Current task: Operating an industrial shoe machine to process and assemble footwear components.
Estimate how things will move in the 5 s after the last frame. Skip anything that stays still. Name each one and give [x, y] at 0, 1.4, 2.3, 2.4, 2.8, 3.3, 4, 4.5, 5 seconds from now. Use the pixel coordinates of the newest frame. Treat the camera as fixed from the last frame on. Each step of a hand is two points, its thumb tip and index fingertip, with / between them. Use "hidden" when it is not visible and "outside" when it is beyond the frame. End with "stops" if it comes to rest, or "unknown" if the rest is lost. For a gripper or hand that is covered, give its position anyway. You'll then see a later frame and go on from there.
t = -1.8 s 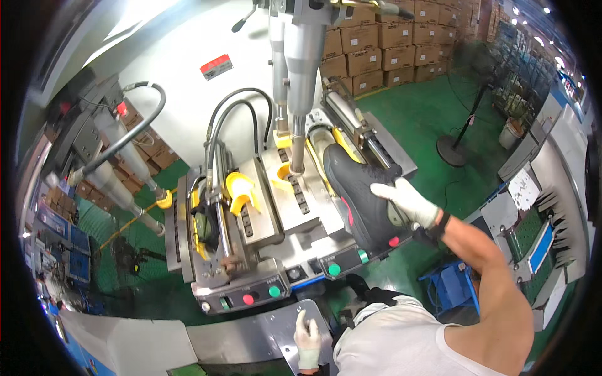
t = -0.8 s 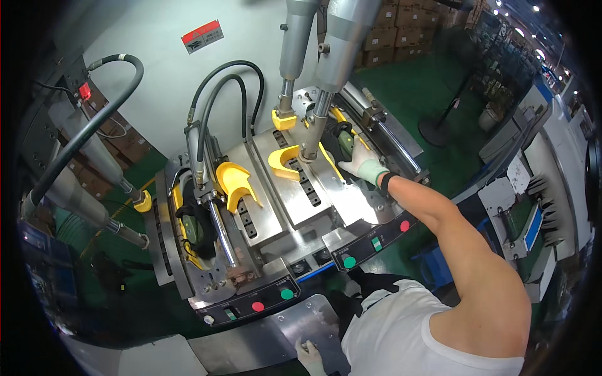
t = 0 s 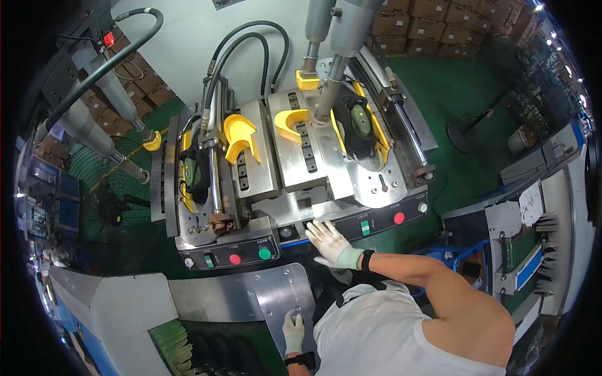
black sneaker with red sole accents: [195, 169] [195, 169] [195, 169] [195, 169] [195, 169] [200, 161] [221, 308] [283, 341] [283, 337]
black sneaker with red sole accents: [246, 362] [243, 362] [249, 354] [239, 348] [219, 258] [313, 202] [180, 188] [210, 166] [191, 182]
left hand: [299, 315]/[293, 309] [241, 370]/[234, 369] [234, 370]/[230, 355] [219, 359]/[209, 338] [188, 276]/[194, 229] [203, 163]/[184, 154] [229, 322]/[203, 319] [293, 347]/[276, 351] [300, 341]/[279, 346]
right hand: [317, 259]/[309, 232] [410, 263]/[412, 262] [270, 334]/[269, 335] [268, 325]/[265, 330] [275, 260]/[253, 240] [361, 231]/[343, 209] [183, 165]/[185, 166] [197, 149]/[206, 142] [174, 160]/[187, 157]

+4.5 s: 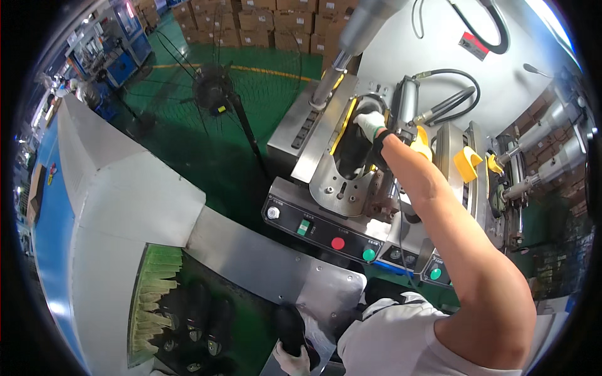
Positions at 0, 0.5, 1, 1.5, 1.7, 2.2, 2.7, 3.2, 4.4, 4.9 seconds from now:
black sneaker with red sole accents: [356, 143] [354, 147] [393, 168] [393, 168] [393, 168] [393, 168] [393, 168] [393, 168] hidden hidden
black sneaker with red sole accents: [216, 368] [216, 368] [216, 368] [216, 368] [216, 368] [216, 368] [216, 368] [216, 368] [221, 373] [311, 361]
right hand: [354, 120]/[361, 120] [356, 115]/[360, 122] [360, 271]/[363, 245] [412, 309]/[373, 320] [474, 341]/outside outside outside [480, 363]/[427, 368] [339, 354]/[341, 340] [325, 367]/[331, 348]

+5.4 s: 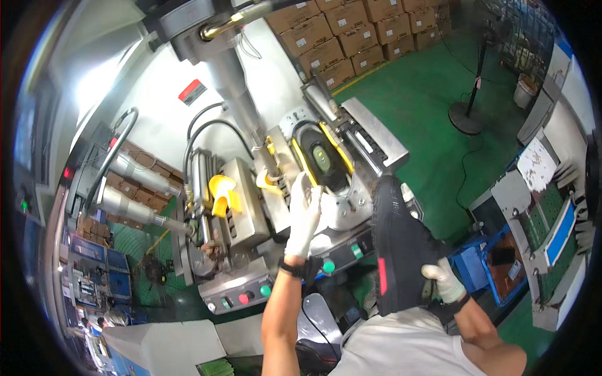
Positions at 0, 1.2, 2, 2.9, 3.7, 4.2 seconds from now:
black sneaker with red sole accents: [320, 156] [313, 300] [314, 333] [312, 320] [416, 294] [568, 257]
black sneaker with red sole accents: [315, 359] hidden hidden [312, 356] [362, 309] [552, 201]
black sneaker with red sole accents: [404, 249] [332, 164] [326, 156] [330, 137] stops
left hand: [314, 191]/[299, 176] [297, 317]/[300, 308] [306, 340]/[305, 338] [337, 359]/[321, 367] [354, 338]/[347, 320] [542, 225]/[541, 196]
right hand: [422, 274]/[414, 244] [330, 144]/[329, 149] [321, 157]/[331, 144] [317, 340]/[320, 315] [425, 314]/[428, 298] [565, 263]/[572, 265]

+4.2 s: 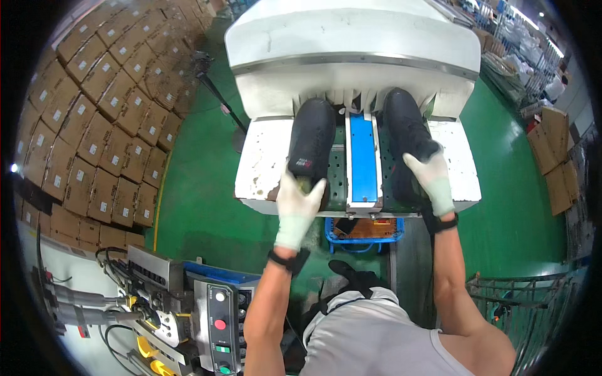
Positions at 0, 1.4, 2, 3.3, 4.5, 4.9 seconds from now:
black sneaker with red sole accents: hidden outside outside outside [184, 360] [176, 369]
left hand: [323, 181]/[293, 163] outside outside outside outside outside
right hand: [408, 156]/[423, 142] [298, 316]/[292, 306] outside outside outside/[162, 369] outside

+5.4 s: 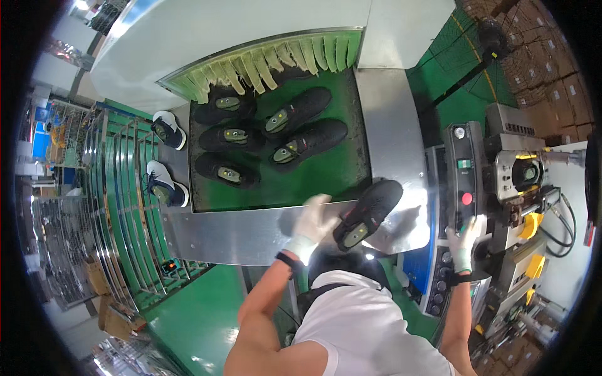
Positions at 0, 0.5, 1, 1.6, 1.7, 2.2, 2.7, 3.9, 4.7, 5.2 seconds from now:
black sneaker with red sole accents: [514, 308] [514, 308] [514, 308] [514, 308] [514, 308] [507, 291] [514, 311] [405, 245] [392, 231] [397, 241]
black sneaker with red sole accents: [228, 171] [225, 172] [315, 202] [451, 355] [448, 364] [437, 365] [442, 365] [500, 292] [507, 305] [507, 305]
left hand: [335, 220]/[326, 197] [217, 164]/[214, 162] [305, 214]/[308, 205] [493, 317]/[510, 310] [493, 317]/[508, 305] [515, 286]/[520, 280] [518, 303]/[517, 302] [391, 238]/[389, 236] [363, 237]/[351, 206] [348, 220]/[345, 205]
right hand: [451, 233]/[474, 216] [404, 264]/[420, 251] [318, 238]/[343, 206] [439, 366]/[446, 349] outside/[441, 358] outside/[422, 363] outside/[429, 366] [507, 288]/[504, 296] [385, 258]/[411, 248] [398, 251]/[400, 246]

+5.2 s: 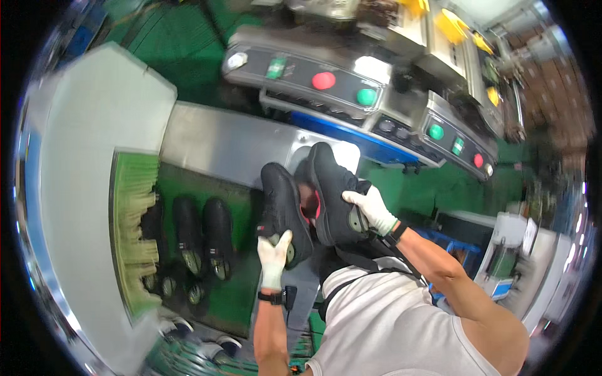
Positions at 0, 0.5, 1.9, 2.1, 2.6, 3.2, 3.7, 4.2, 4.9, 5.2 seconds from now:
black sneaker with red sole accents: [284, 214] [447, 218] hidden hidden hidden hidden hidden hidden hidden hidden
black sneaker with red sole accents: [334, 196] [490, 262] hidden hidden hidden hidden hidden hidden hidden hidden
black sneaker with red sole accents: outside outside outside outside outside outside outside outside [291, 69] [285, 198]
black sneaker with red sole accents: [218, 237] [218, 237] [218, 237] [218, 237] [220, 227] [244, 194] [434, 109] [459, 93] outside outside
left hand: [290, 234]/[277, 228] [432, 240]/[435, 215] [243, 229]/[230, 227] [218, 267]/[198, 262] [244, 231]/[219, 227] [293, 214]/[282, 210] [328, 10]/outside [331, 3]/outside [285, 118]/[246, 96] [294, 218]/[265, 216]
right hand: [346, 197]/[345, 187] [482, 272]/[484, 262] [440, 211]/[442, 202] [424, 208]/[427, 199] [413, 194]/[416, 185] [285, 236]/[287, 184] [457, 137]/[428, 113] [478, 135]/[460, 113] outside outside

